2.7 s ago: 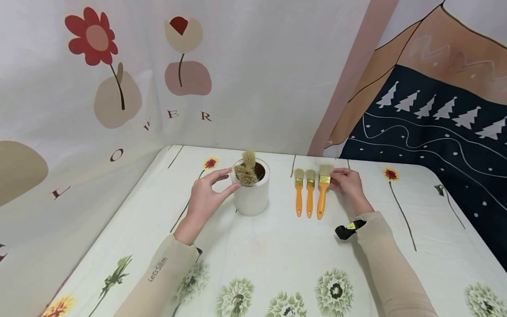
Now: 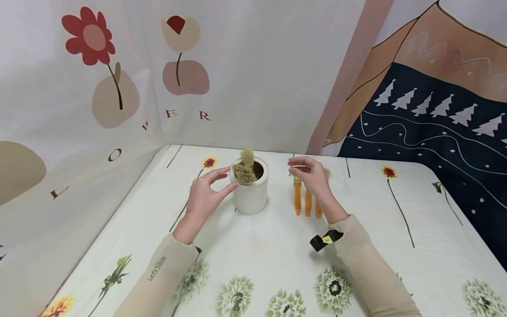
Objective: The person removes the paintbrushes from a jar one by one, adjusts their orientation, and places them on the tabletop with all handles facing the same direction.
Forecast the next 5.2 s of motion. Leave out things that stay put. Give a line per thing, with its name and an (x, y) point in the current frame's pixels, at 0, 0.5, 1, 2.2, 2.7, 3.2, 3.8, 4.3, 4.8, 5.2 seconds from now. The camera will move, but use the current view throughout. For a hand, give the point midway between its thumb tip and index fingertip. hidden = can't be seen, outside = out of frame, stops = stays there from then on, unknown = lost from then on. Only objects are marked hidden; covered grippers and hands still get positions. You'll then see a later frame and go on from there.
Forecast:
wide orange-handled paintbrush: (242, 170) (242, 170) (242, 170) (240, 169) (241, 168) (244, 170) (248, 168) (255, 165) (261, 158) (269, 152)
right hand: (283, 164) (270, 165) (256, 166) (237, 169) (235, 168) (238, 170) (242, 170) (246, 158) (262, 146) (274, 135)

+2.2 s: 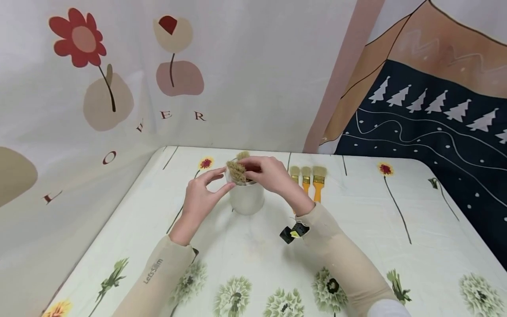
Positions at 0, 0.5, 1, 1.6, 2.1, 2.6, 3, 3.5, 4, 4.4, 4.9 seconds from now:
wide orange-handled paintbrush: (236, 169) (236, 168) (240, 170) (244, 168) (250, 165) (256, 158) (263, 152) (281, 141) (303, 138) (321, 140) (336, 145)
right hand: (233, 169) (231, 168) (234, 170) (237, 170) (241, 159) (257, 146) (268, 135) (292, 122) (314, 116) (331, 118) (346, 122)

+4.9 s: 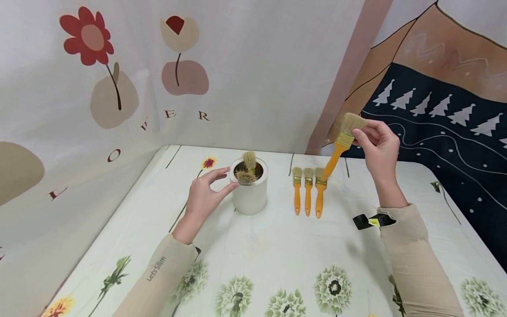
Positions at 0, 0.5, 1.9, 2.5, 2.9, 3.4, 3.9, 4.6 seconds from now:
wide orange-handled paintbrush: (341, 147) (345, 156) (338, 184) (336, 190) stops
right hand: (351, 124) (353, 134) (340, 166) (337, 170) (339, 167) (334, 159) (315, 153) (273, 159)

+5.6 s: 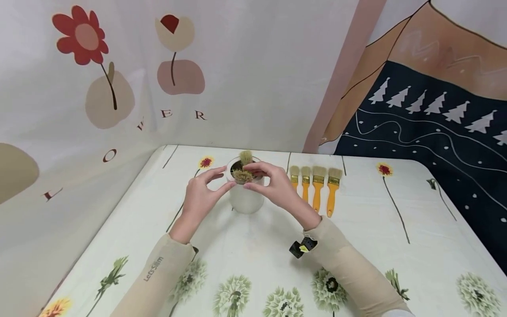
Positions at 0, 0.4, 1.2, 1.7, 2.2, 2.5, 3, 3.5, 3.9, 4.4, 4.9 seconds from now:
wide orange-handled paintbrush: (243, 176) (244, 176) (244, 174) (247, 168) (261, 152) (282, 143) (324, 147) (348, 159) (351, 172) (350, 182) (348, 190)
right hand: (237, 178) (237, 178) (241, 171) (249, 158) (274, 136) (299, 126) (339, 122) (358, 134) (361, 148) (356, 160) (352, 169)

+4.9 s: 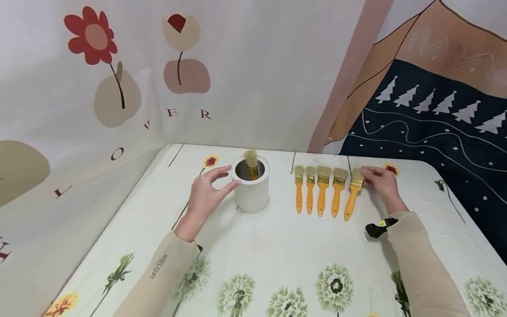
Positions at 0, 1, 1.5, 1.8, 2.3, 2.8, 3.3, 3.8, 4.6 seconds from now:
right hand: (357, 169) (357, 167) (344, 158) (329, 151) (302, 148) (278, 152) (258, 153) (247, 151) (248, 150)

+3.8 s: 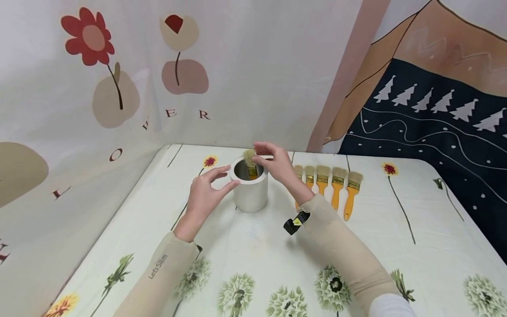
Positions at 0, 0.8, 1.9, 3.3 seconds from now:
narrow orange-handled paintbrush: (252, 168) (251, 166) (320, 138) (370, 192)
right hand: (246, 151) (247, 150) (334, 108) (372, 170)

